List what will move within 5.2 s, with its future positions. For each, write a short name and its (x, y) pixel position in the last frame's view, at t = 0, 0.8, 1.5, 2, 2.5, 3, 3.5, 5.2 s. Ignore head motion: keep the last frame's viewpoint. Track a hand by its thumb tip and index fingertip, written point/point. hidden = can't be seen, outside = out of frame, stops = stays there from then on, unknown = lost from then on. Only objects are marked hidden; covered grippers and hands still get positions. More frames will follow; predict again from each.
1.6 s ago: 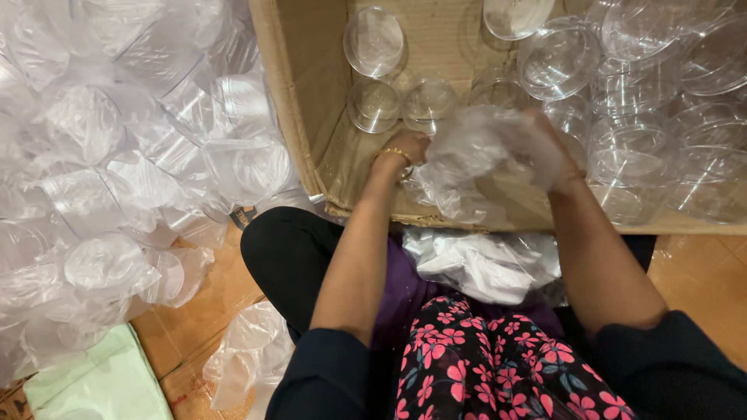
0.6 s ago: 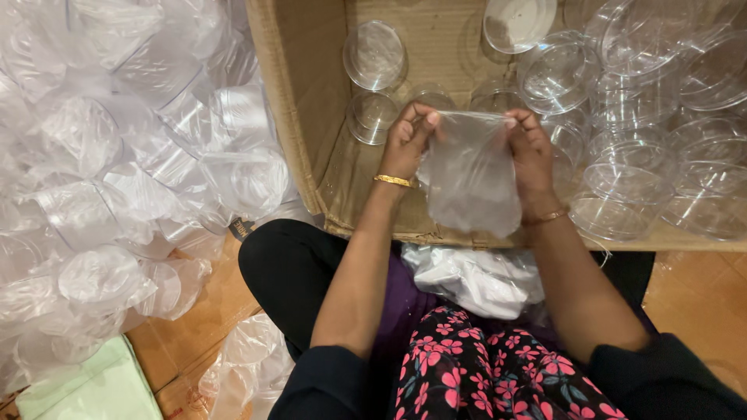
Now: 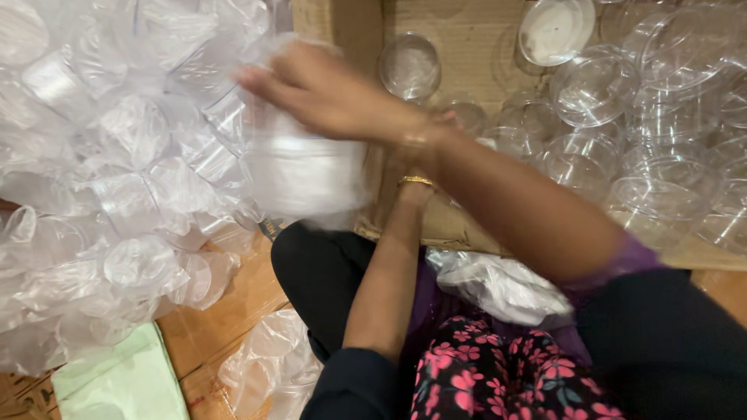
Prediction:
thin translucent plastic bag: hidden (499, 169) (499, 169) (459, 152) (450, 182) (441, 158) (481, 164) hidden
clear round plastic container: (462, 119) (462, 119) (462, 119) (453, 145) (446, 163) (441, 152) (486, 143) hidden
large cardboard box: (543, 123) (543, 123) (543, 123) (543, 123) (543, 123) (543, 123) (543, 123) (500, 126)
left hand: (437, 124)/(448, 110) (461, 140)/(465, 122) (448, 142)/(441, 153) (424, 116)/(419, 115) (413, 150)/(416, 141) (407, 143)/(405, 143) (451, 109)/(447, 111) unknown
right hand: (238, 80)/(294, 109) (505, 137)/(495, 123) (580, 145)/(551, 156) (492, 116)/(492, 108) (480, 148)/(466, 131) (464, 127)/(465, 124) (522, 107)/(505, 114) outside

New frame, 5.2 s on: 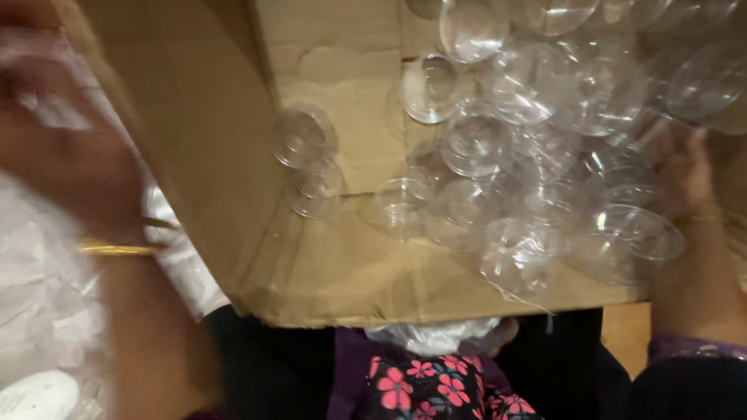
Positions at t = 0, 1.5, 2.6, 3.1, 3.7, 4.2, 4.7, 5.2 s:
large cardboard box: (426, 163) (444, 165) stops
clear printed packet of white bags: (432, 336) (432, 336) (432, 336) (426, 325) (431, 275) (426, 270) (430, 270) (433, 273)
clear round plastic lid: hidden (653, 137) (697, 414) stops
right hand: (703, 127)/(650, 124) (625, 152)/(647, 119) (511, 265)/(508, 254) (471, 309)/(474, 303) (432, 132)/(439, 131) (458, 161)/(466, 135) (491, 145)/(486, 147) (501, 200)/(476, 188)

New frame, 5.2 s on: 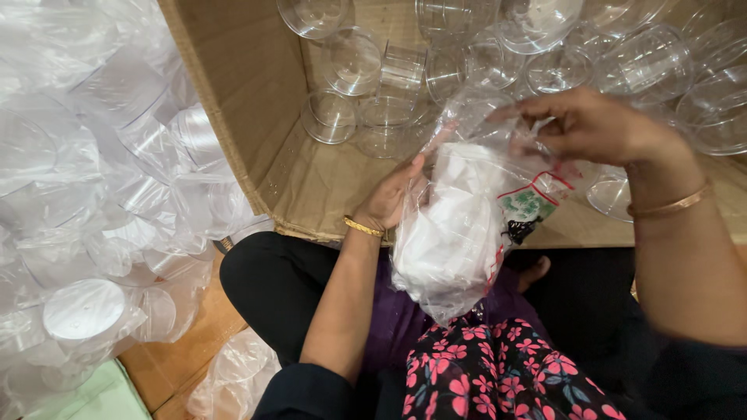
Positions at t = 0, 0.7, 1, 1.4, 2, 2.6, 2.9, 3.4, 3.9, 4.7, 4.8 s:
clear printed packet of white bags: (455, 216) (454, 224) (457, 240) (522, 293) (491, 289) stops
stack of white plastic bags: hidden hidden (505, 188) (618, 137) (454, 164) (459, 170) (450, 172) (380, 162) (413, 155) (457, 167) (461, 165)
thin white string: hidden hidden hidden hidden hidden (505, 212) (509, 195) (580, 177) (653, 212) stops
left hand: (419, 160)/(445, 142) (425, 164)/(457, 139) (462, 205)/(483, 160) (473, 305)/(499, 278) (434, 147)/(445, 134) (409, 151)/(430, 143) (429, 150)/(442, 140) (390, 137)/(399, 131) (383, 133)/(394, 126) (407, 163)/(422, 145) (414, 171)/(423, 145)
right hand: (537, 146)/(511, 132) (544, 180)/(528, 162) (554, 143)/(549, 132) (662, 10)/(656, 13) (543, 66)/(548, 42) (503, 229)/(502, 209) (518, 221)/(514, 226) (736, 250)/(730, 257) (659, 326)/(674, 320) (501, 174)/(488, 174) (505, 176)/(490, 177)

